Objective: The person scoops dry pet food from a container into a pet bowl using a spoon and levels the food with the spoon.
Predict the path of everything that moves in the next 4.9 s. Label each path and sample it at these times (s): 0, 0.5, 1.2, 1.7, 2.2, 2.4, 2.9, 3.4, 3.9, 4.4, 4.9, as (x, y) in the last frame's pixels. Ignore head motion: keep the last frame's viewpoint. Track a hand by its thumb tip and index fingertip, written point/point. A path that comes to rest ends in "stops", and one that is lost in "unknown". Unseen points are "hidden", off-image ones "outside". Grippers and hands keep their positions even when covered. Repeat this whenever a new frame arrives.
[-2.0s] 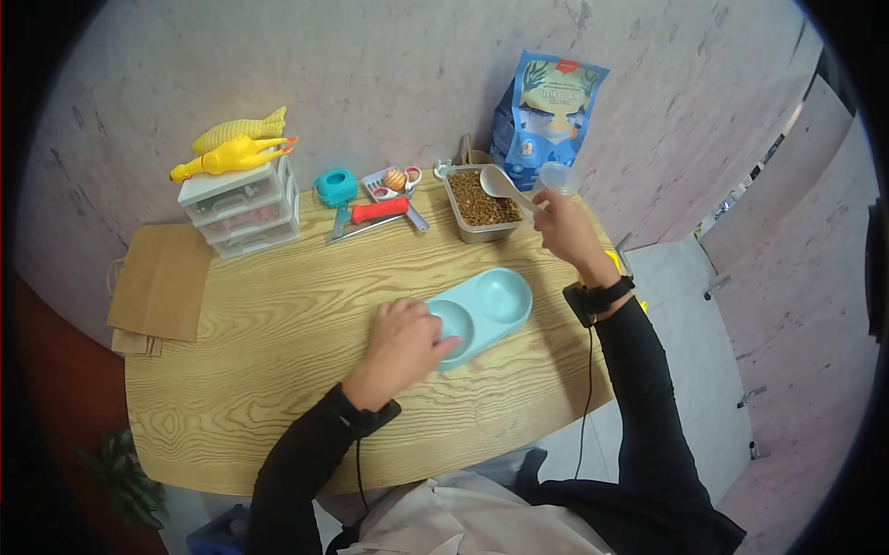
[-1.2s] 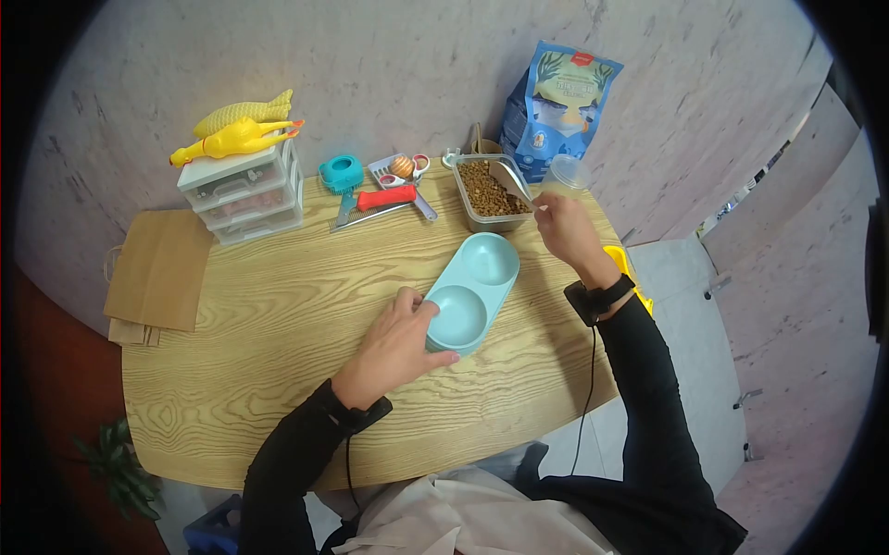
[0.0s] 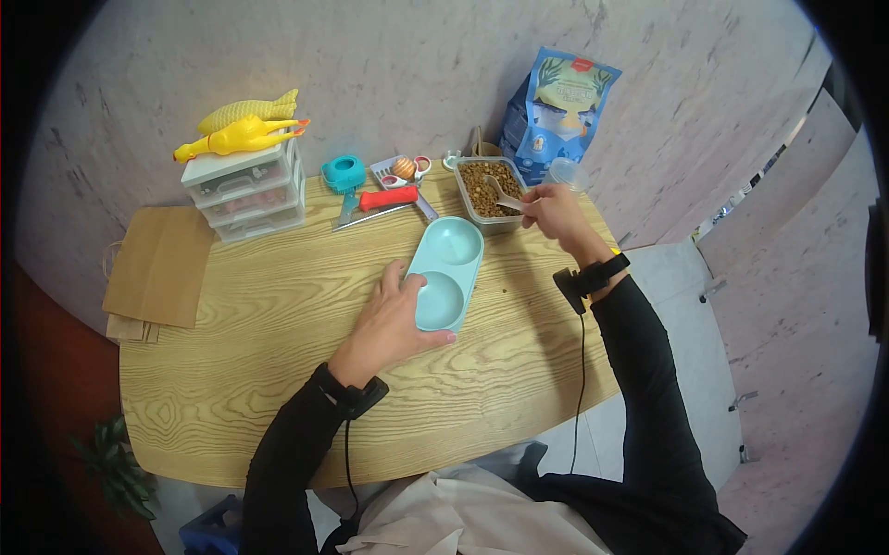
white plastic spoon: (511, 203) (516, 201) (518, 200) (532, 208) (509, 262) (505, 266) (500, 259) (538, 190) (517, 200) (521, 202) (528, 201)
left hand: (445, 337)/(417, 285) (437, 338)/(422, 305) (429, 334)/(413, 278) (427, 325)/(402, 271) (422, 327)/(392, 308) (421, 329)/(391, 310) (418, 325)/(396, 273) (420, 327)/(399, 261) stops
right hand: (530, 207)/(525, 207) (546, 209)/(540, 211) (549, 215)/(542, 211) (574, 225)/(565, 223) (551, 271)/(540, 270) (538, 282)/(532, 277) (549, 297)/(532, 279) (566, 216)/(558, 203) (534, 213)/(532, 213) (541, 204)/(534, 204) (557, 210)/(551, 206)

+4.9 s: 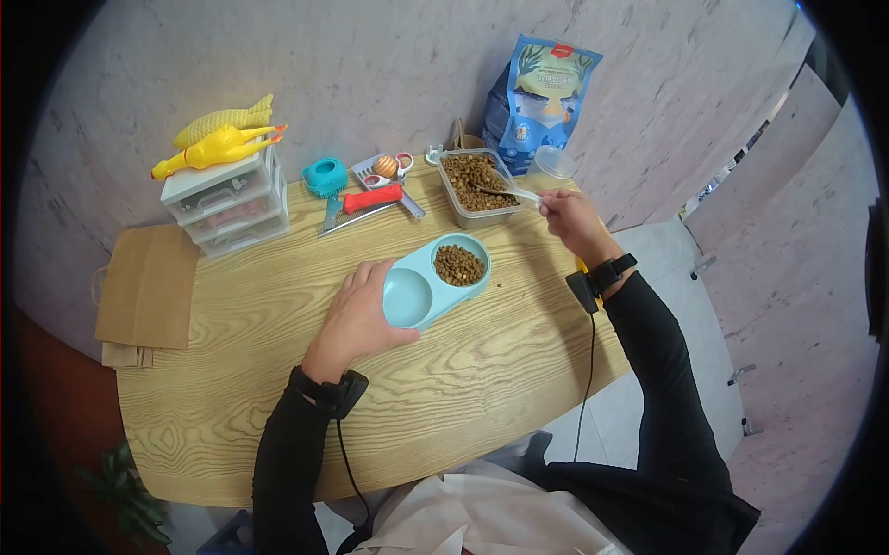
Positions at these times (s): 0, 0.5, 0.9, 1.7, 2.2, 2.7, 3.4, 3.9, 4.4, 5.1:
light blue double pet bowl: (432, 282) (413, 319) (414, 319) (412, 310) stops
white plastic spoon: (515, 191) (517, 194) (518, 193) (486, 291) (483, 293) (480, 291) (489, 279) (492, 262) (486, 284) (483, 302)
left hand: (413, 334)/(390, 263) (376, 372)/(372, 294) (386, 374)/(371, 298) (388, 364)/(370, 293) (389, 364)/(369, 293) unknown
right hand: (545, 199)/(539, 195) (548, 203)/(539, 200) (549, 201)/(541, 199) (536, 299)/(523, 298) (532, 315)/(516, 307) (529, 322)/(510, 306) (549, 328)/(520, 303) (548, 266)/(535, 264) (534, 287)/(525, 292) (530, 305)/(523, 309)

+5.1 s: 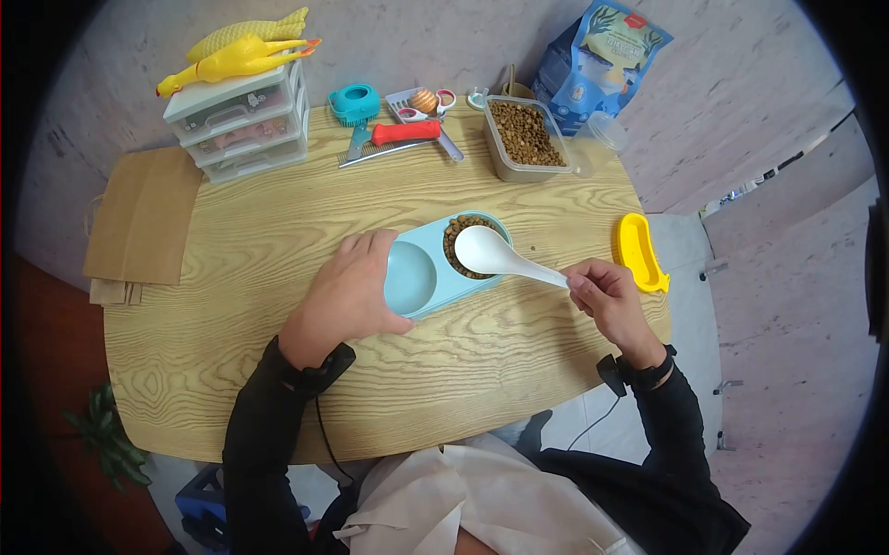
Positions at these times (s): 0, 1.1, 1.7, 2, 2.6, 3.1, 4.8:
white plastic spoon: (520, 265) (504, 249) (537, 251) (582, 177) (556, 151) (564, 152) (536, 242)
right hand: (570, 278)/(561, 281) (560, 254)/(549, 261) (592, 266)/(581, 267) (627, 205)/(613, 203) (582, 158)/(573, 152) (590, 165)/(585, 163) (584, 300)/(569, 273)

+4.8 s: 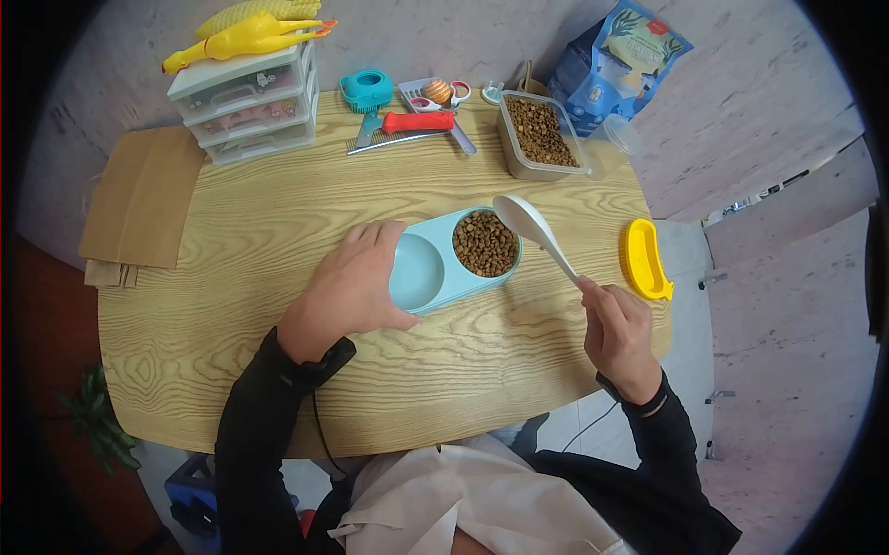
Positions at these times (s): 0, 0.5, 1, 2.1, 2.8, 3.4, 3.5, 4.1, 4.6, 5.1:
white plastic spoon: (549, 243) (532, 255) (533, 241) (536, 262) (542, 266) (538, 231) (528, 232) (508, 240) (512, 263) (543, 272)
right hand: (594, 305)/(582, 277) (584, 276)/(571, 277) (591, 266)/(578, 265) (589, 285)/(577, 288) (594, 287)/(583, 287) (590, 248)/(579, 250) (580, 247)/(569, 249) (564, 251)/(554, 253) (567, 270)/(556, 275) (595, 286)/(584, 288)

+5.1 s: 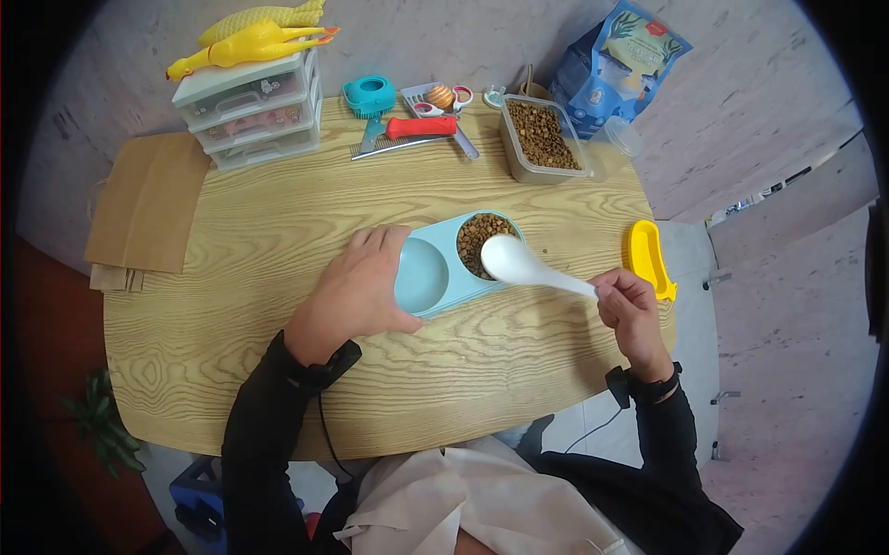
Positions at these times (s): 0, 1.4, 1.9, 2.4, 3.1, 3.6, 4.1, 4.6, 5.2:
white plastic spoon: (546, 275) (547, 256) (545, 235) (547, 227) (530, 237) (541, 248) (548, 258) (596, 150) (573, 162)
right hand: (598, 288)/(587, 290) (598, 272)/(588, 276) (594, 250)/(584, 252) (597, 244)/(587, 246) (583, 252)/(572, 255) (597, 265)/(585, 268) (597, 275)/(585, 278) (625, 181)/(614, 174) (544, 291)/(547, 263)

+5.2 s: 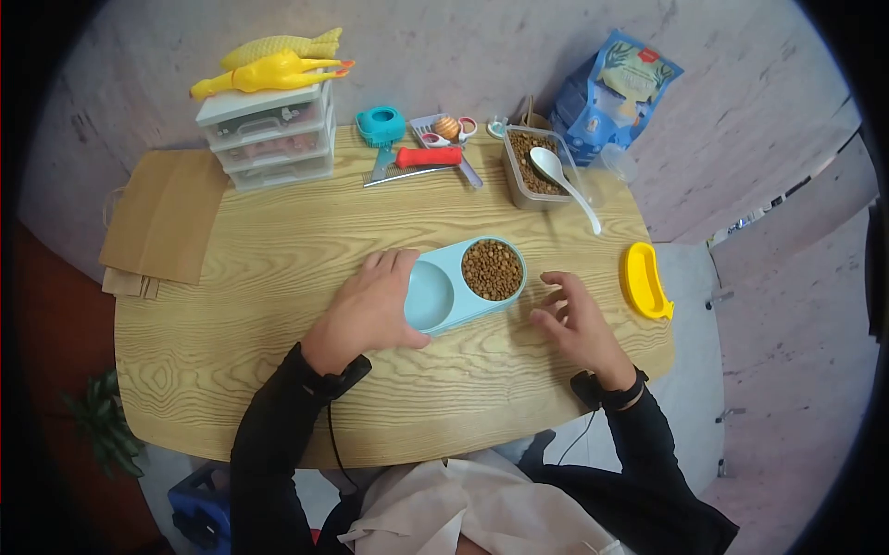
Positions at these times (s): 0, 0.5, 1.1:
light blue double pet bowl: (458, 283) (503, 299) (543, 301)
left hand: (423, 337)/(415, 261) (459, 377)/(452, 295) (514, 367)/(523, 296)
right hand: (542, 310)/(545, 283) (542, 327)/(556, 304) (558, 354)/(573, 327)

